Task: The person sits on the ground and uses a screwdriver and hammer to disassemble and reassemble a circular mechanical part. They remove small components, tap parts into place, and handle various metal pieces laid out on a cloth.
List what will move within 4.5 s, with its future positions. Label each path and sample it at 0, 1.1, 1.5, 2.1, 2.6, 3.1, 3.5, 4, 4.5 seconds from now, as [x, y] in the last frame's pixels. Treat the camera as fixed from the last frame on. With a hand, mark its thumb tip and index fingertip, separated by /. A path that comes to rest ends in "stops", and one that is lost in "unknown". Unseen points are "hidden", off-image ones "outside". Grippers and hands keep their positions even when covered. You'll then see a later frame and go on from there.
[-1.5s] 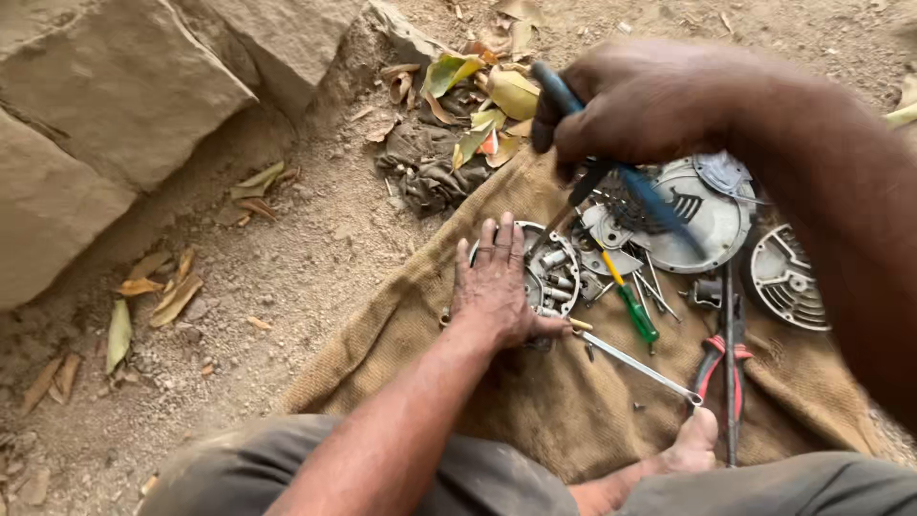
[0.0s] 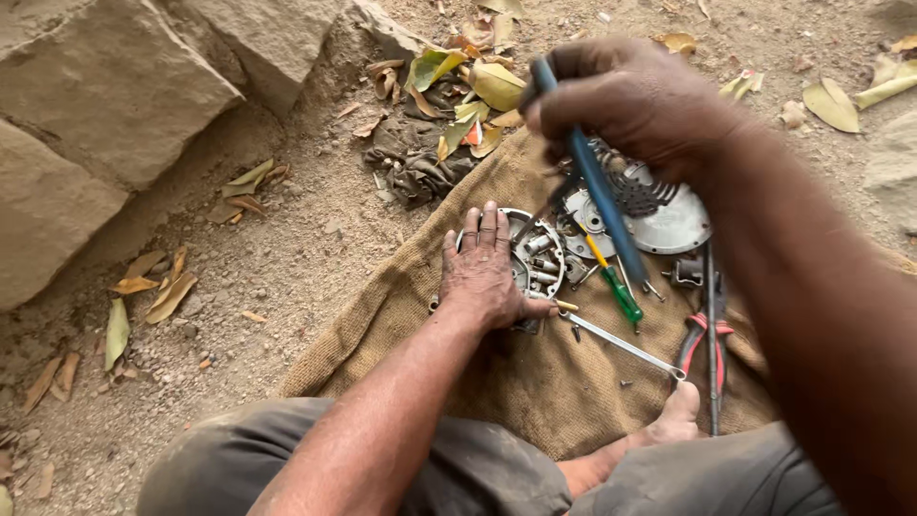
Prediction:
blue T-handle socket wrench: [580, 161] [585, 158] [594, 87] [708, 178] [770, 336] [670, 376] [647, 377] stops
round silver housing with brass pipe: [524, 258] [526, 257] [525, 258] [527, 263] [539, 269] [551, 288] [627, 297] [634, 304] [628, 291]
left hand: [559, 317]/[496, 211] [559, 315]/[496, 209] [562, 314]/[495, 208] [560, 320]/[501, 207] [524, 285]/[487, 192] [533, 274]/[513, 248] [613, 334]/[620, 293] [602, 383]/[659, 344] [573, 346]/[580, 330]
right hand: [523, 116]/[511, 110] [505, 107]/[534, 119] [536, 100]/[520, 50] [645, 16]/[619, 79] [632, 281]/[642, 282] [603, 338]/[619, 331] [620, 267]/[601, 258] [649, 232]/[629, 243] [616, 285]/[626, 240]

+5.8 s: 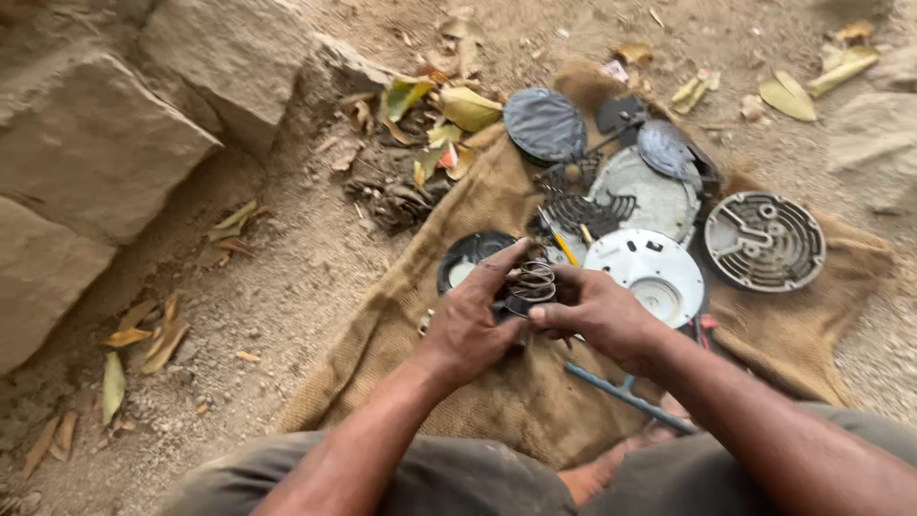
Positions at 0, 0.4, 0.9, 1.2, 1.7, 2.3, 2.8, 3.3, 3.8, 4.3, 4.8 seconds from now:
metal coil spring: [534, 281] [504, 275] [512, 274] [513, 277] [515, 273] [520, 277] [511, 276] [485, 273] [503, 280] [621, 183] [621, 183]
left hand: [522, 322]/[514, 242] [494, 265]/[506, 259] [515, 306]/[500, 254] [516, 304]/[499, 261] [520, 300]/[500, 266] [518, 291]/[500, 281] [506, 281]/[511, 264] [470, 246]/[495, 253] [473, 253]/[501, 278] [472, 294]/[451, 272] [441, 285]/[435, 269]
right hand: [530, 316]/[522, 291] [501, 305]/[505, 250] [512, 309]/[513, 255] [509, 307]/[520, 262] [508, 306]/[531, 260] [514, 304]/[536, 297] [495, 299]/[518, 256] [492, 336]/[485, 249] [503, 314]/[507, 292] [633, 201]/[619, 213] [538, 300]/[533, 293]

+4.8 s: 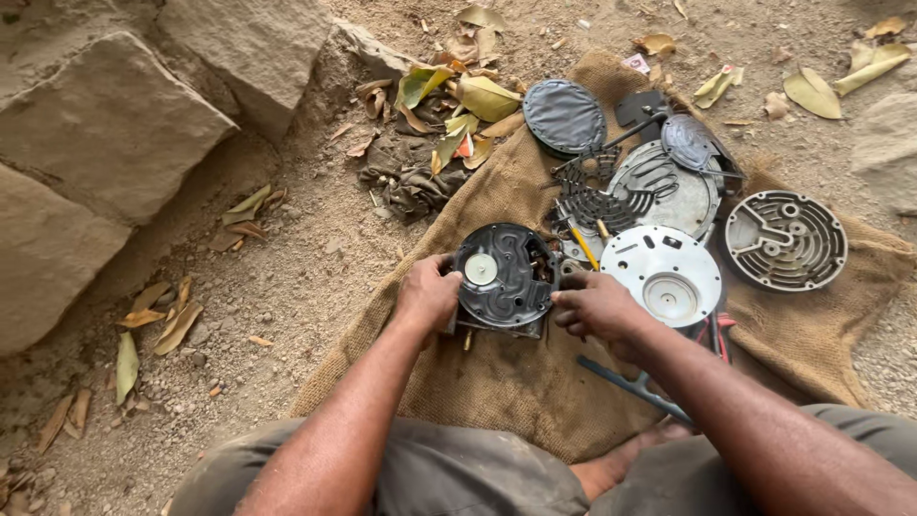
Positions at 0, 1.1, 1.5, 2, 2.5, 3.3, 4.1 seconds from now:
blue T-handle socket wrench: [639, 384] [606, 379] [617, 283] [540, 199] [436, 203] [328, 174] [308, 181]
left hand: [457, 278]/[450, 261] [453, 282]/[445, 258] [457, 292]/[472, 264] [480, 305]/[474, 258] [478, 307]/[472, 261] [476, 307]/[466, 259] [482, 304]/[474, 258]
right hand: [554, 296]/[548, 289] [607, 369]/[607, 364] [629, 237]/[619, 239] [586, 87]/[576, 122] [533, 93]/[519, 110] [426, 127]/[424, 109] [422, 146]/[421, 120]

